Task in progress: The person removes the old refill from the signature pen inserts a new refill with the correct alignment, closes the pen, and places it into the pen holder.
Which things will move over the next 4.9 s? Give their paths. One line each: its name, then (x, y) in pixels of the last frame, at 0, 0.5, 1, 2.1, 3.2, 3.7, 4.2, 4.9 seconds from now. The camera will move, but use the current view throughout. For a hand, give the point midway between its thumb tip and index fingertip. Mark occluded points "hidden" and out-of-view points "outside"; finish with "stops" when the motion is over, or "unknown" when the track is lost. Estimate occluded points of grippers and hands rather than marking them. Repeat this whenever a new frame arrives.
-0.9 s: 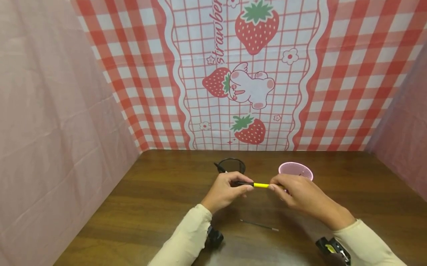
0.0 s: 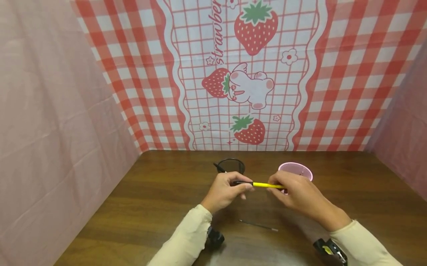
yellow and black pen: (260, 185) (260, 185) (260, 186) (260, 187) (259, 187) (256, 185) (250, 178) (235, 167)
left hand: (255, 184) (256, 184) (256, 185) (256, 183) (260, 182) (255, 178) (249, 171) (233, 160)
right hand: (271, 187) (272, 187) (272, 190) (271, 191) stops

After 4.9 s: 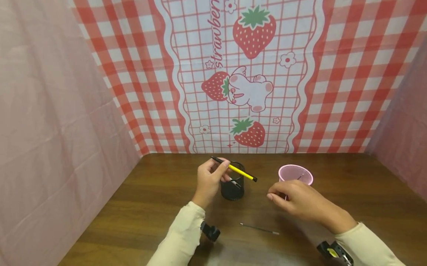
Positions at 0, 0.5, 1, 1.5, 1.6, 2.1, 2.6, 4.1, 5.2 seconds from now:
yellow and black pen: (234, 169) (224, 164) (223, 164) (221, 164) (221, 165) (223, 171) (225, 174) (229, 174) (230, 178)
left hand: (233, 162) (223, 158) (223, 159) (219, 159) (220, 159) (223, 163) (226, 166) stops

